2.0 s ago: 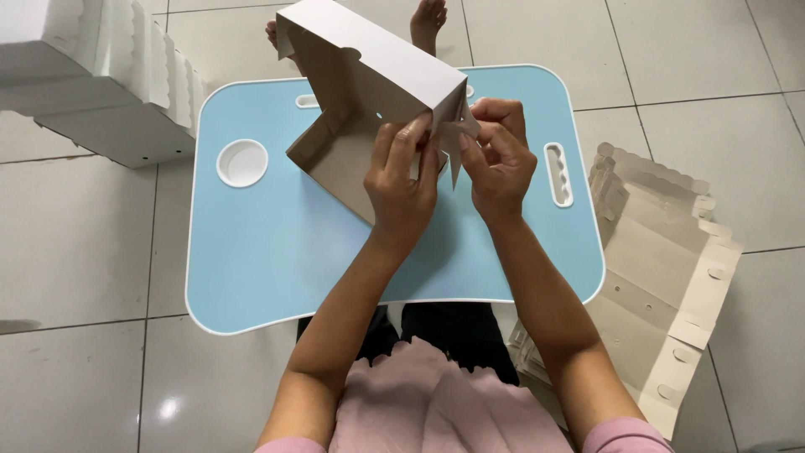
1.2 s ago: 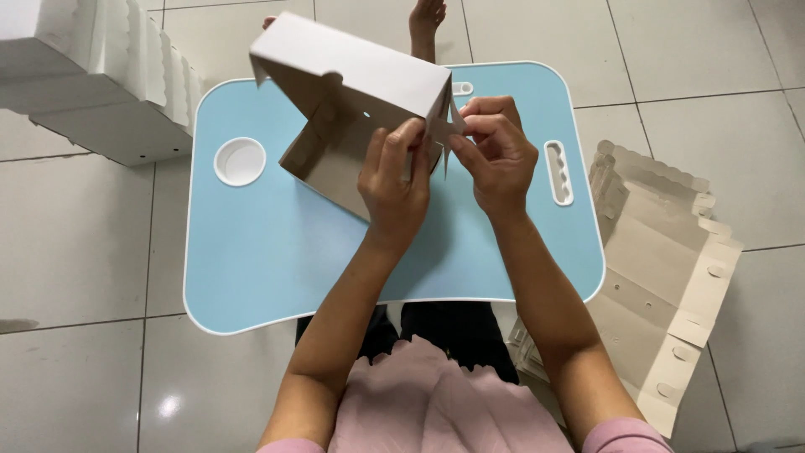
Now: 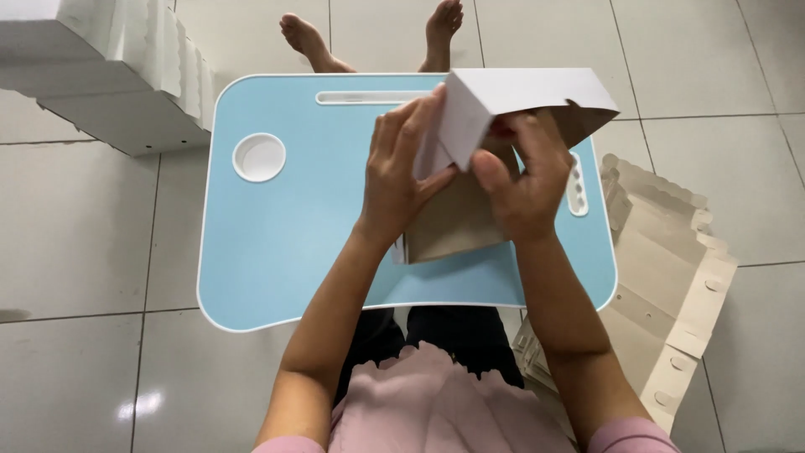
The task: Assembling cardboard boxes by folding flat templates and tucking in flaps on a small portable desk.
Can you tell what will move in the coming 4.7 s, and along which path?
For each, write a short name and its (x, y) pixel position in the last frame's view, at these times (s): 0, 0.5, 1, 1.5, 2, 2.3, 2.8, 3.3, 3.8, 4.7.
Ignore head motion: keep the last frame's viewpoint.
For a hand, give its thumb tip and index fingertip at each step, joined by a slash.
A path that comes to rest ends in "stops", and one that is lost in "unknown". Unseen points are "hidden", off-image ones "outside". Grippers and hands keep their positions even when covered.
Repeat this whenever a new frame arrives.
white cardboard box with hinged lid: (484, 157) (474, 157) (483, 159) (496, 160) (466, 162) (468, 166) (443, 142) (445, 148) (442, 186) (440, 186)
left hand: (464, 159)/(432, 97) (424, 152)/(432, 135) (424, 143)/(422, 140) (427, 150)/(414, 140) (425, 149)/(364, 78) (378, 104)/(360, 97) (370, 117)/(348, 58) (354, 142)/(362, 119) (352, 173)/(371, 145) (402, 242)/(386, 181)
right hand: (481, 154)/(491, 121) (505, 104)/(505, 111) (458, 145)/(446, 141) (447, 150)/(449, 141) (462, 175)/(465, 165) (600, 94)/(577, 110) (523, 125)/(499, 98) (516, 123)/(519, 107) (497, 169)/(488, 143) (509, 246)/(504, 224)

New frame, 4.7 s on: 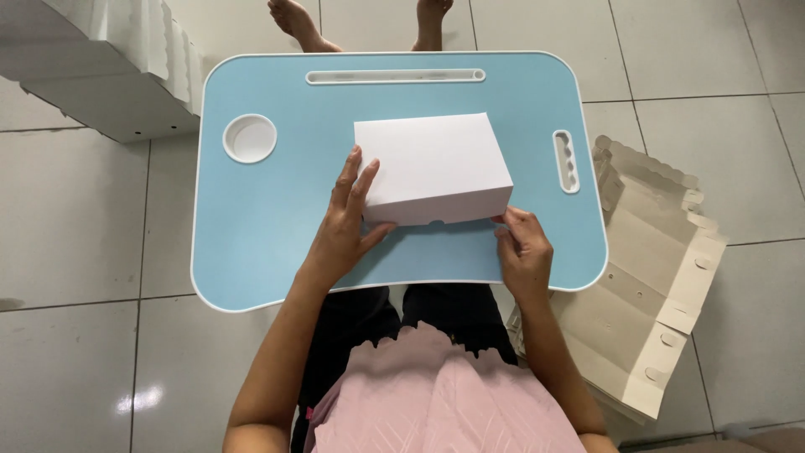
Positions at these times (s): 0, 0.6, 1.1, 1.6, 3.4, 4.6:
white cardboard box with hinged lid: (433, 167) (430, 168) (411, 164) (49, 185) hidden hidden
left hand: (396, 224)/(377, 162) (395, 172)/(381, 130) (374, 175)/(336, 141) (26, 254)/outside (282, 118)/(284, 90) (463, 144)/(464, 113)
right hand: (502, 227)/(497, 205) (483, 177)/(484, 147) (471, 179)/(472, 148) (263, 191)/(242, 170) (451, 162)/(453, 135) (565, 249)/(577, 248)

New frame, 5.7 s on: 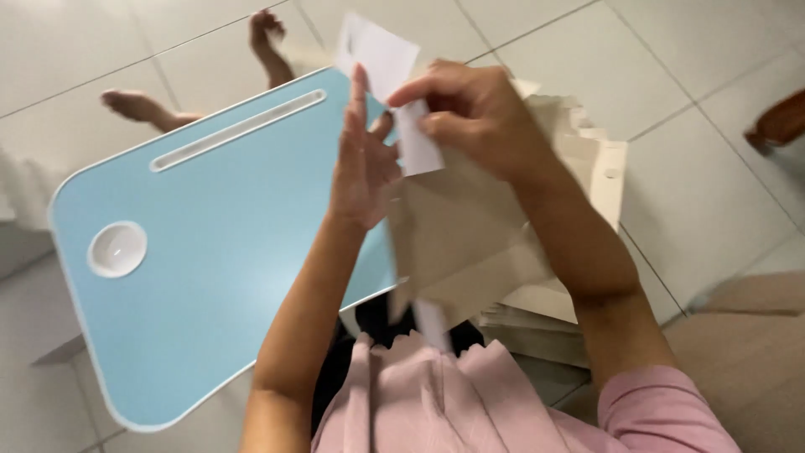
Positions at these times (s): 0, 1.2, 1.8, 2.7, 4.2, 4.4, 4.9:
flat cardboard box template: (459, 214) (243, 209) (242, 198) (254, 203) (217, 208) (215, 207) (237, 203)
left hand: (348, 114)/(355, 73) (301, 355)/(290, 323) (352, 311)/(318, 267) (293, 325)/(274, 292) (305, 232)/(279, 195) (306, 232)/(274, 191) (287, 209)/(270, 176)
right hand: (429, 124)/(391, 102) (386, 265)/(375, 255) (326, 295)/(312, 259) (390, 303)/(362, 244) (276, 158)/(261, 144) (251, 117)/(244, 92) (271, 138)/(278, 141)

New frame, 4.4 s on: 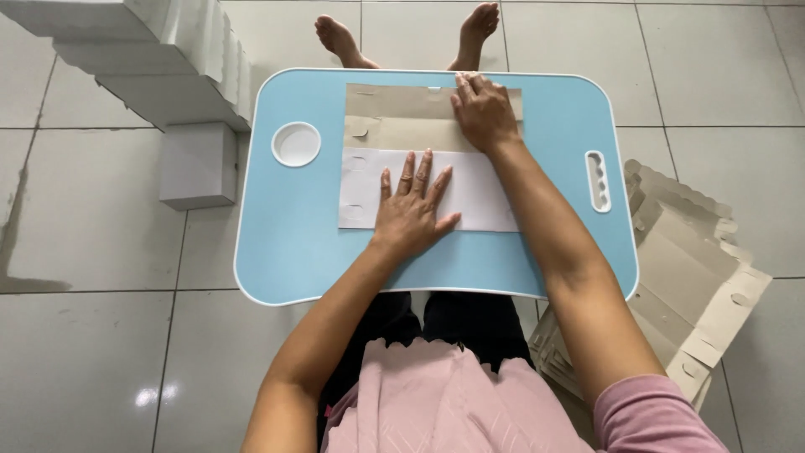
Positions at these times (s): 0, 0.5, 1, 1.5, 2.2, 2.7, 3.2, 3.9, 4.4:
left hand: (460, 214)/(448, 166) (446, 186)/(446, 151) (408, 134)/(393, 107) (408, 135)/(394, 105) (401, 138)/(387, 104) (416, 142)/(401, 108) (427, 169)/(413, 136) (493, 192)/(485, 155) (404, 166)/(397, 133)
right hand: (452, 95)/(458, 72) (459, 120)/(462, 125) (468, 123)/(468, 113) (483, 131)/(495, 109) (446, 132)/(467, 102) (476, 133)/(493, 105) (445, 142)/(463, 116) (484, 160)/(497, 131) (424, 161)/(434, 131)

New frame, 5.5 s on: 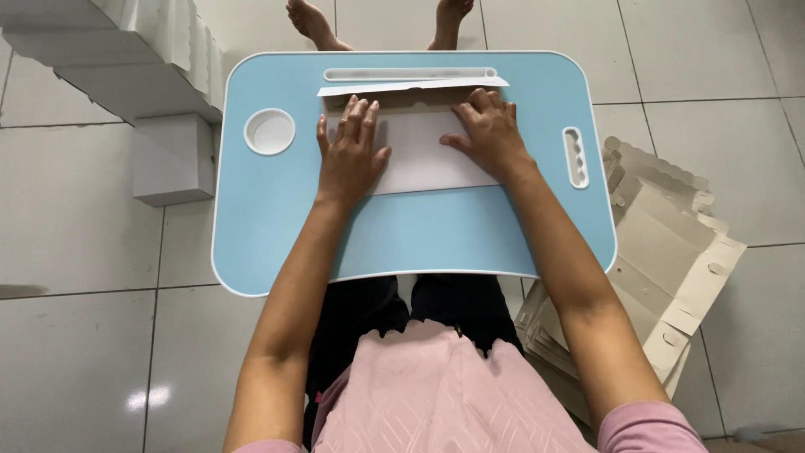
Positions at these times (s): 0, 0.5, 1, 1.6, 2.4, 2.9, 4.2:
flat cardboard box template: (415, 141) (426, 143) (424, 171) (423, 170) (424, 180) (418, 167) (423, 170)
left hand: (387, 148)/(376, 104) (375, 122)/(370, 128) (427, 267)/(426, 230) (369, 277)/(340, 220) (378, 269)/(389, 256) (449, 282)/(471, 259) (337, 207)/(333, 172)
right hand: (442, 139)/(455, 111) (462, 120)/(476, 112) (435, 278)/(432, 236) (508, 264)/(512, 219) (485, 265)/(491, 244) (511, 236)/(532, 197) (434, 189)/(456, 151)

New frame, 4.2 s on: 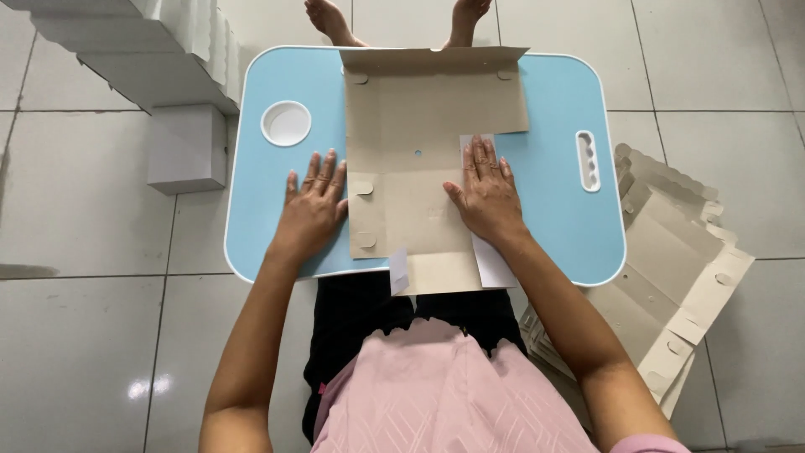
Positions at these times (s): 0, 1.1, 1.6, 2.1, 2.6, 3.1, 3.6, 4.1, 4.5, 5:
flat cardboard box template: (434, 166) (446, 172) (440, 174) (441, 175) (446, 175) (446, 174) (448, 168) (452, 170) (444, 162) (447, 159)
left hand: (348, 200)/(345, 165) (462, 213)/(468, 176) (348, 109)/(327, 82) (393, 104)/(401, 101) (401, 105)/(370, 58) (412, 95)/(406, 63) (425, 204)/(411, 162) (417, 271)/(405, 214) (438, 302)/(445, 248) (415, 283)/(415, 258)
right hand: (445, 186)/(467, 149) (489, 80)/(482, 69) (452, 94)/(458, 71) (470, 95)/(463, 69) (467, 85)/(513, 44) (464, 81)/(475, 58) (473, 211)/(487, 163) (513, 292)/(515, 215) (452, 298)/(470, 235) (493, 285)/(497, 263)

